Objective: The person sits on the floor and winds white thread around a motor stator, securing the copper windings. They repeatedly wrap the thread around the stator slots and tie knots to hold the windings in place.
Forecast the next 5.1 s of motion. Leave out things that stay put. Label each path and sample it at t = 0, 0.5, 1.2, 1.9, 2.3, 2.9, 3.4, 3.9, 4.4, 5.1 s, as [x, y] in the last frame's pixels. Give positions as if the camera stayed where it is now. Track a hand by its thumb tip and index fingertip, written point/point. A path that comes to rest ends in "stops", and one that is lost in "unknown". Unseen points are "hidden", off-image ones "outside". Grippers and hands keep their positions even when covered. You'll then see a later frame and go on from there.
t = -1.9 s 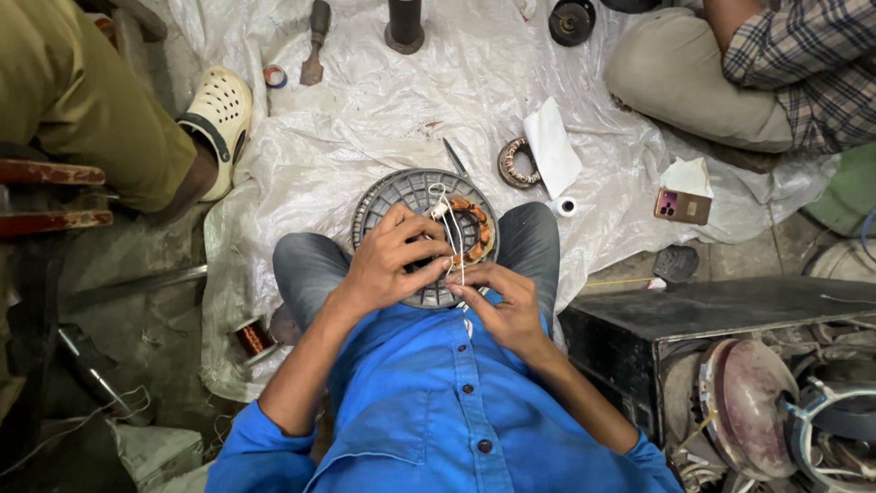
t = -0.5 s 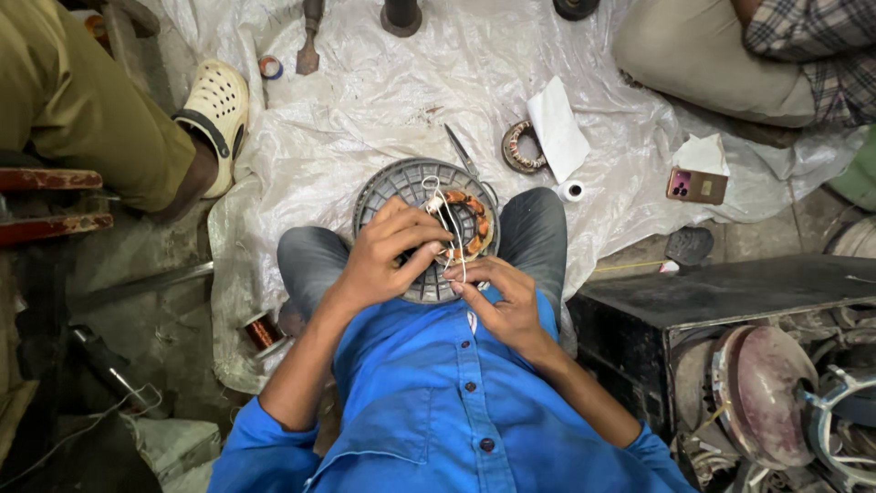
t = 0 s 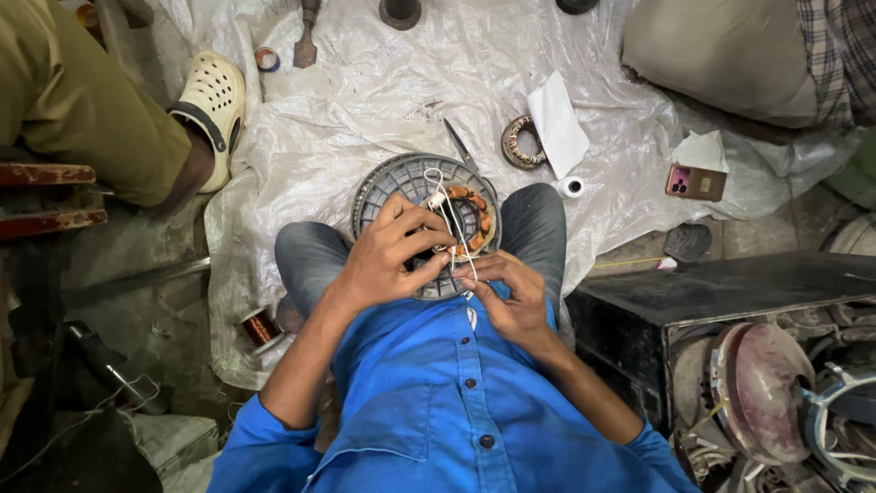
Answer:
length of white thread: [458, 236] [458, 232] [454, 224] [453, 202] [451, 203] [582, 250] [486, 246] [495, 270] [558, 235] [603, 293]
left hand: [445, 259]/[448, 242] [442, 254]/[446, 242] [456, 262]/[439, 243] [457, 258]/[455, 240] [454, 253]/[450, 240] [452, 248]/[450, 237] [450, 247]/[448, 231] [453, 252]/[449, 237] [461, 260]/[456, 248] [464, 271]/[459, 257]
right hand: [465, 280]/[472, 278] [467, 281]/[475, 282] [463, 229]/[463, 222] [456, 220]/[463, 213] [486, 213]/[501, 208] [726, 257]/[724, 257] [505, 264]/[519, 230] [503, 286]/[505, 277] [658, 231]/[650, 233] [845, 191]/[861, 170]

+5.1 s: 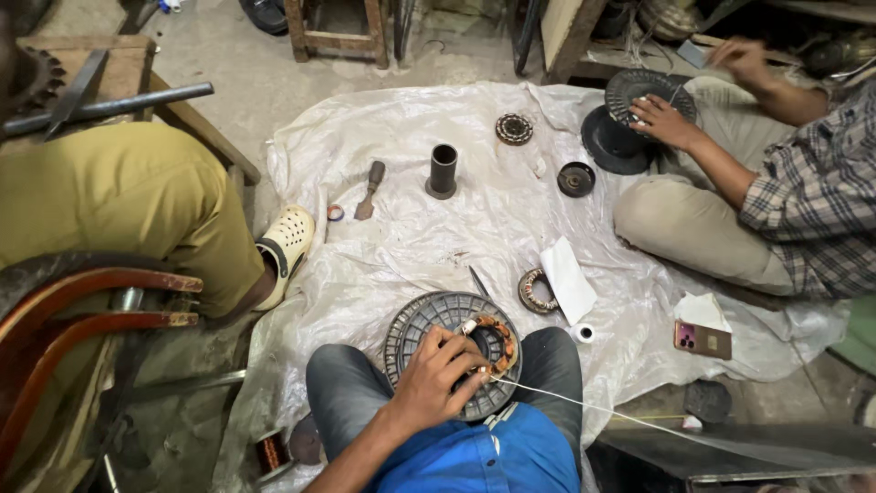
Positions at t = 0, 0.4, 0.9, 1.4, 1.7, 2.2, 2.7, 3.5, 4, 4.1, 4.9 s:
copper-wound motor stator ring: [486, 346] [491, 347] [499, 350] [497, 350] [496, 350] [486, 318] [482, 323] stops
length of white thread: [616, 414] [507, 376] [505, 382] [514, 381] [507, 384] [509, 348] [503, 353] [496, 357] [501, 359] [500, 360] [482, 353]
left hand: [486, 376]/[482, 363] [492, 376]/[488, 364] [502, 383]/[492, 353] [496, 381]/[487, 377] [493, 386]/[485, 384] [475, 360]/[468, 326] [474, 365]/[471, 336] [474, 365]/[470, 339] [474, 367]/[470, 340] [475, 367]/[470, 340] [477, 368]/[481, 354]
right hand: [801, 325]/[808, 309] [521, 384]/[514, 371] [516, 396]/[512, 385] [524, 389]/[525, 376] [526, 381]/[525, 377] [533, 325]/[534, 323] [506, 333]/[507, 331] [512, 334]/[514, 333] [517, 337]/[520, 337] [515, 338]/[518, 338] [489, 342]/[493, 328]

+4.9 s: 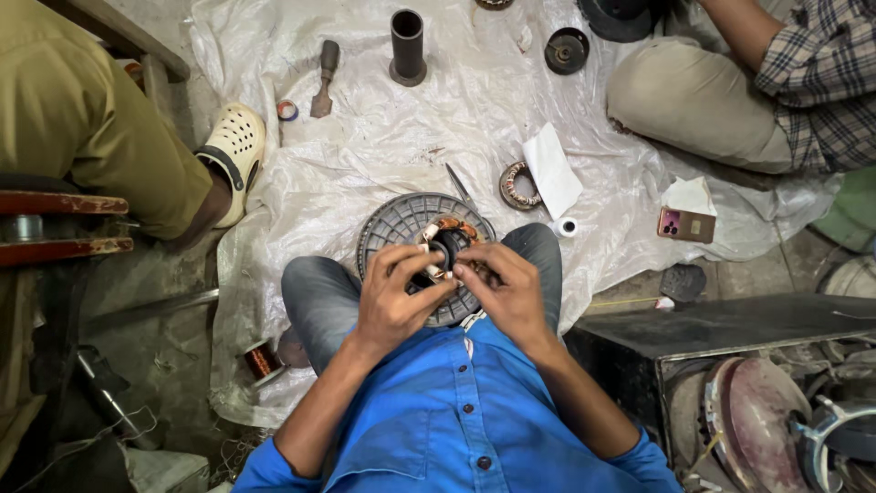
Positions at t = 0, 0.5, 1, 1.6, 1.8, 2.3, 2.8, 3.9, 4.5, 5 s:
length of white thread: [453, 278] [463, 301] [510, 382] [494, 375] [480, 345] [477, 352] [474, 354] [470, 333] [485, 294] [629, 287]
left hand: [448, 294]/[451, 281] [469, 386]/[465, 359] [484, 403]/[493, 384] [484, 371]/[490, 353] [446, 279]/[445, 267] [453, 282]/[455, 265] [444, 282]/[453, 265] [443, 288]/[454, 273] [444, 289]/[443, 280] [442, 290]/[442, 282]
right hand: [462, 266]/[465, 250] [470, 362]/[463, 353] [633, 268]/[634, 258] [464, 299]/[456, 289] [463, 308]/[457, 299] [451, 321]/[452, 312] [450, 330]/[448, 320] [471, 370]/[475, 363] [534, 306]/[527, 304] [863, 294]/[855, 284]

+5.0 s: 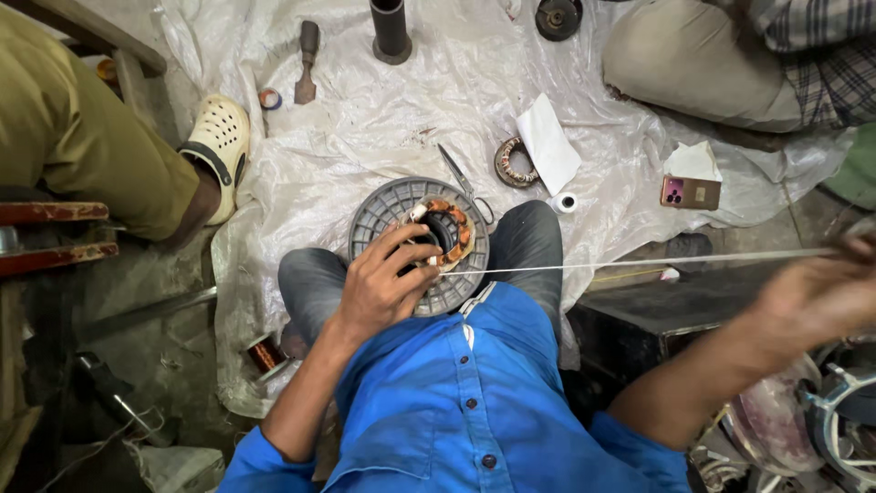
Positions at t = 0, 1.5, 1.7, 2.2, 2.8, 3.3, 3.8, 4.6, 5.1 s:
length of white thread: [630, 263] [463, 283] [461, 279] [459, 280] [458, 279] [456, 276] [456, 295] [454, 290] [534, 378]
left hand: [434, 279]/[433, 271] [441, 306]/[437, 299] [441, 297]/[435, 290] [436, 282]/[420, 248] [433, 283]/[422, 252] [439, 294]/[431, 284] [468, 375]/[467, 367] [439, 385]/[458, 357] [510, 405]/[514, 386]
right hand: [875, 259]/[867, 249] [479, 290]/[468, 283] [492, 269]/[484, 258] [476, 258]/[477, 251] [470, 266]/[465, 257] [464, 255]/[461, 229] [482, 342]/[475, 325] [508, 416]/[489, 410] [721, 303]/[690, 307]

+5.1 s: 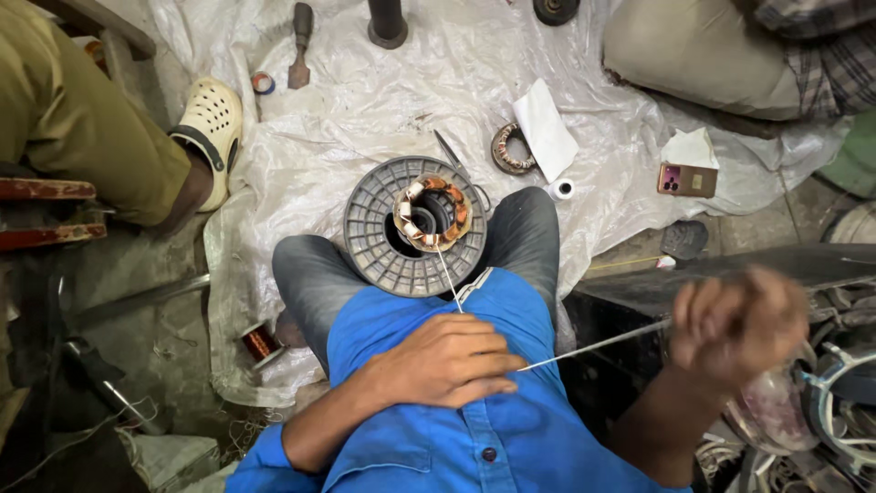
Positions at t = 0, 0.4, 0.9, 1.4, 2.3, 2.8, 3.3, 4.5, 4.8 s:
length of white thread: [534, 364] [465, 302] [457, 300] [439, 284] [430, 280] [438, 278] [439, 279] [523, 261] [597, 266]
left hand: [509, 391]/[514, 372] [520, 399]/[531, 383] [438, 252]/[439, 233] [429, 251]/[430, 231] [434, 256]/[438, 234] [436, 254]/[437, 236] [437, 252]/[432, 231] [466, 307]/[453, 300] [463, 305]/[448, 302]
right hand: [724, 288]/[693, 292] [470, 276]/[464, 262] [445, 284]/[439, 274] [441, 290]/[435, 279] [436, 309]/[425, 315] [446, 304]/[433, 310] [453, 301]/[441, 312] [615, 208]/[611, 202] [824, 192]/[836, 179]

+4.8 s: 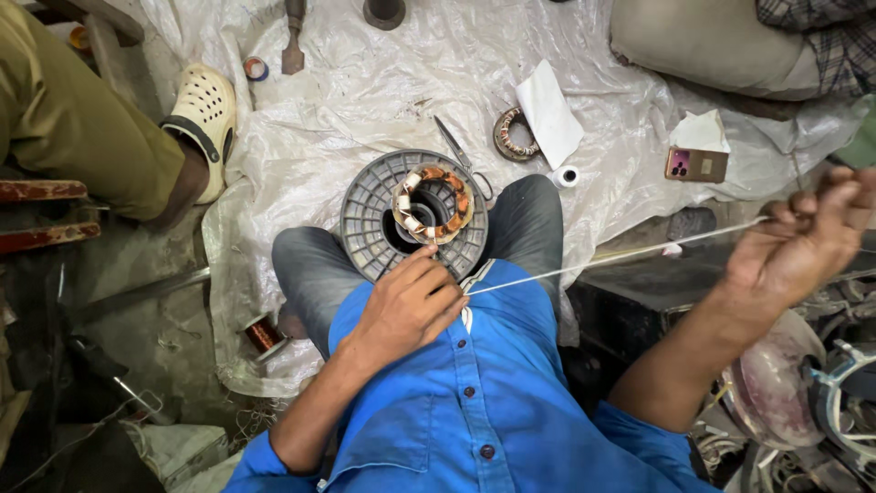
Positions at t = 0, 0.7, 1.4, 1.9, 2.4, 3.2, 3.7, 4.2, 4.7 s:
length of white thread: [602, 262] [448, 265] [452, 276] [451, 273] [450, 275] [452, 271] [458, 268] [454, 285] [506, 324]
left hand: [464, 302]/[449, 300] [454, 283]/[451, 259] [440, 257]/[424, 231] [439, 255]/[422, 222] [438, 257]/[424, 226] [442, 257]/[440, 247] [472, 363]/[473, 363] [388, 391]/[407, 380] [453, 351]/[457, 335]
right hand: [842, 183]/[856, 169] [485, 251]/[479, 238] [496, 225]/[490, 219] [483, 215]/[480, 208] [465, 222]/[464, 214] [463, 219]/[463, 210] [476, 274]/[473, 235] [481, 389]/[456, 373] [636, 234]/[629, 220]

